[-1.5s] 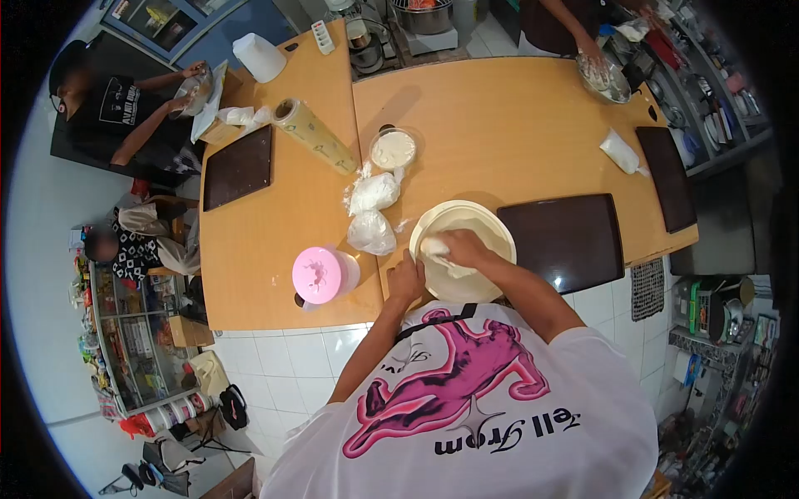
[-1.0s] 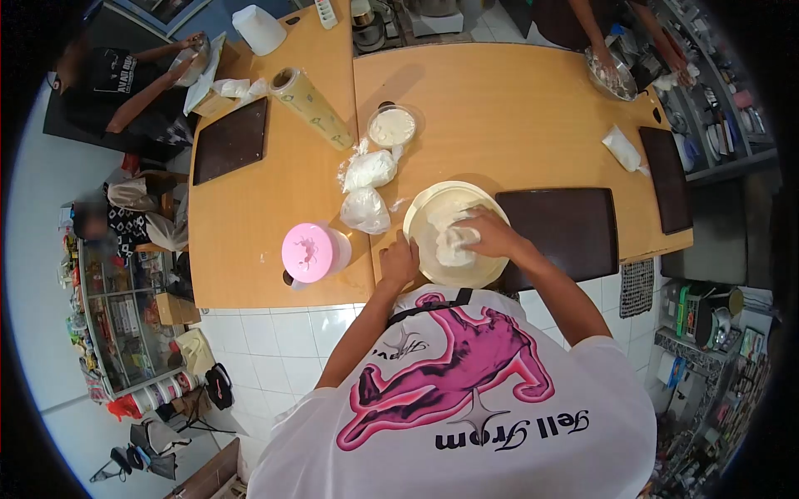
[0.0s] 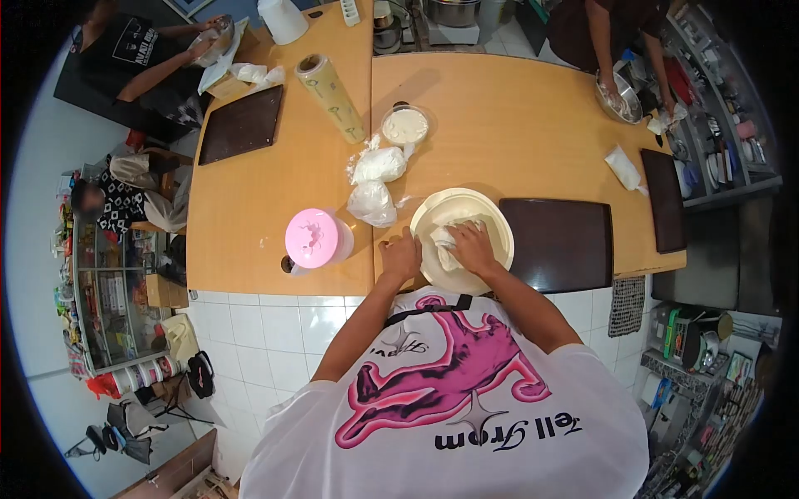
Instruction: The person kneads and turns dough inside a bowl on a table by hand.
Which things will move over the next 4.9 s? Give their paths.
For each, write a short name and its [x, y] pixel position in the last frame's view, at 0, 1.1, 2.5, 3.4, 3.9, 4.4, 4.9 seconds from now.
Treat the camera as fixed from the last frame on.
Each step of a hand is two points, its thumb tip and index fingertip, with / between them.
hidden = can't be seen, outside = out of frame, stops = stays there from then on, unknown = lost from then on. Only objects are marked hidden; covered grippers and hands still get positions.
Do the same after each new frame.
white dough lump: [452, 240] [457, 240] [451, 220] [453, 263] [471, 250] [480, 233] [474, 237]
right hand: [447, 246]/[448, 226] [450, 259]/[444, 239] [443, 216]/[453, 199] [461, 272]/[441, 269] [487, 259]/[471, 252] [474, 248]/[473, 216] [472, 243]/[468, 235]

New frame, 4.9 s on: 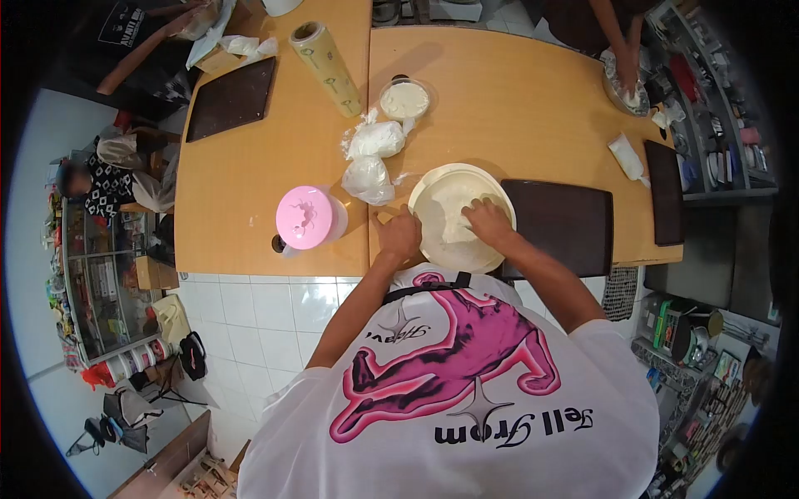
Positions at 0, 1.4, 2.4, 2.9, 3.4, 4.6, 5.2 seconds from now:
white dough lump: [474, 218] [446, 234] [446, 215] [465, 211] [455, 206] [461, 194] [468, 198]
left hand: [415, 220]/[405, 217] [414, 221]/[404, 217] [415, 222]/[405, 221] [415, 219]/[402, 218] [440, 193]/[438, 183] [446, 188]/[460, 168] [429, 188]/[429, 179]
right hand: [472, 224]/[468, 216] [450, 242]/[436, 227] [438, 236]/[433, 204] [468, 186]/[457, 188] [464, 191]/[450, 186] [484, 178]/[453, 176] [457, 202]/[466, 185]

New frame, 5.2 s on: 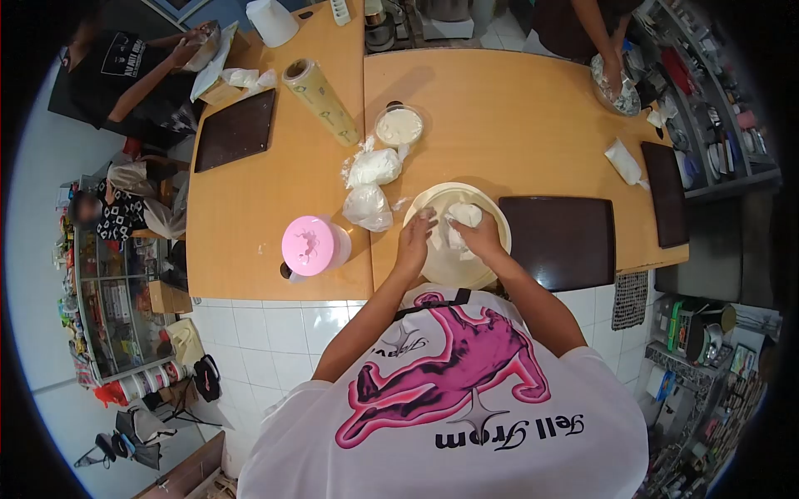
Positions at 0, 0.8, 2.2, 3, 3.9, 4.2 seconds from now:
white dough lump: [463, 220] [442, 224] [454, 242] [474, 249] [447, 220] [448, 226]
left hand: [423, 213]/[424, 203] [454, 214]/[445, 208] [416, 229]/[408, 219] stops
right hand: [452, 224]/[460, 206] [476, 206]/[443, 209] [447, 255]/[444, 240] [470, 269]/[463, 243] [443, 233]/[452, 218] [459, 258]/[457, 237]

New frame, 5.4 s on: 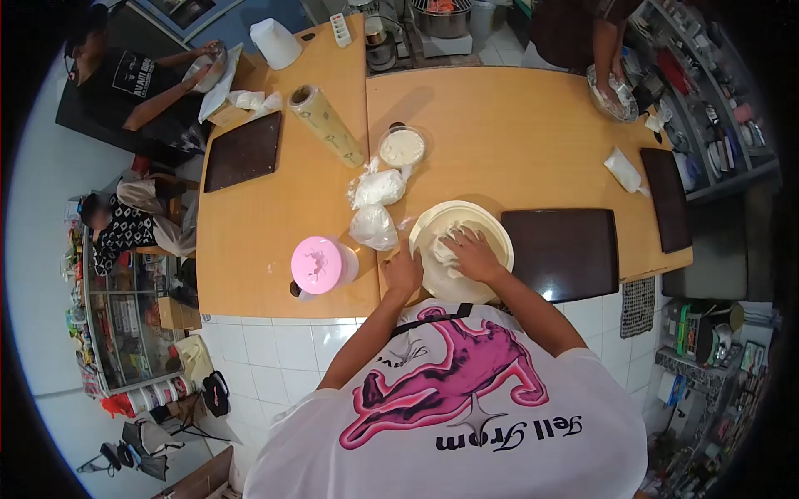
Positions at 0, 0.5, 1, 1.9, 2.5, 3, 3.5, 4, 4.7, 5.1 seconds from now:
white dough lump: [452, 247] [457, 237] [444, 243] [479, 249] [472, 247] [477, 247] [457, 248] [451, 249] [454, 241] [457, 263]
right hand: [452, 265]/[444, 238] [452, 254]/[459, 232] [445, 258]/[435, 231] [486, 226]/[464, 224] [478, 234]/[461, 234] [470, 240]/[464, 230] [451, 264]/[456, 238] [442, 249]/[448, 238] [451, 244]/[453, 226] [450, 268]/[452, 258]

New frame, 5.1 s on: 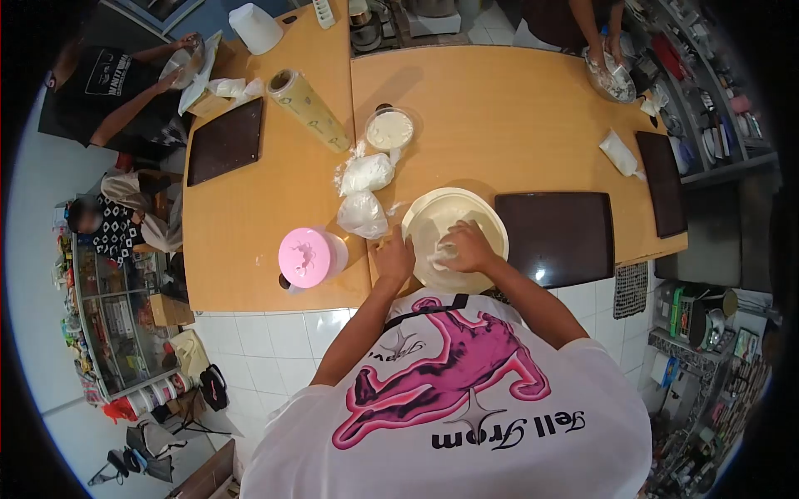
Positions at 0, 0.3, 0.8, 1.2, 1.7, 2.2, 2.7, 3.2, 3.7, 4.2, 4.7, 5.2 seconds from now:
white dough lump: [451, 251] [448, 239] [442, 238] [447, 232] [449, 237] [445, 234] [440, 232] [448, 235] [443, 235] [446, 230] [451, 242] [455, 236]
right hand: [443, 256]/[445, 245] [437, 234]/[443, 229] [432, 235]/[439, 230] [434, 227]/[441, 220] [446, 227]/[452, 218] [445, 215]/[452, 207] [423, 237]/[427, 227] [449, 225]/[453, 234] [447, 214]/[439, 225] [433, 246]/[439, 217] [443, 256]/[446, 235] [444, 236]/[449, 225]

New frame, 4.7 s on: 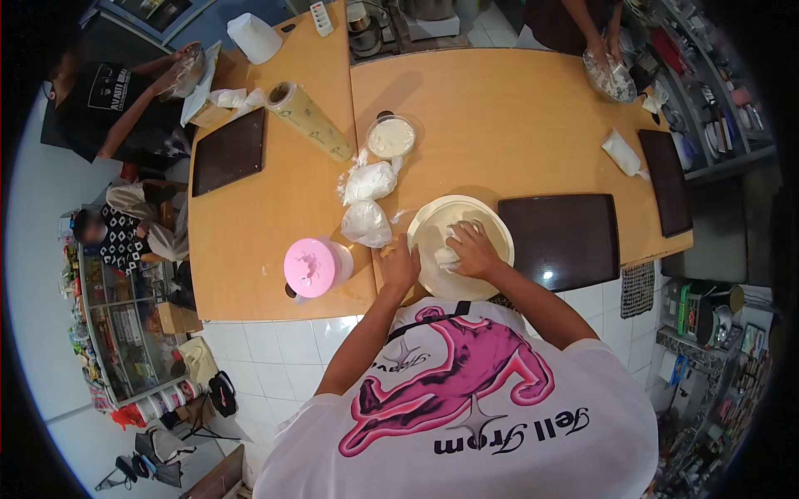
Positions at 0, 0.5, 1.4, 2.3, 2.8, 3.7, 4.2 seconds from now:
white dough lump: [454, 249] [459, 242] [452, 239] [464, 236] [462, 235] [470, 250] [458, 237]
right hand: [446, 264]/[450, 242] [448, 242]/[453, 232] [454, 253]/[442, 232] [446, 240]/[453, 231] [444, 215]/[448, 218] [464, 260]/[466, 243] [445, 238]/[446, 220]

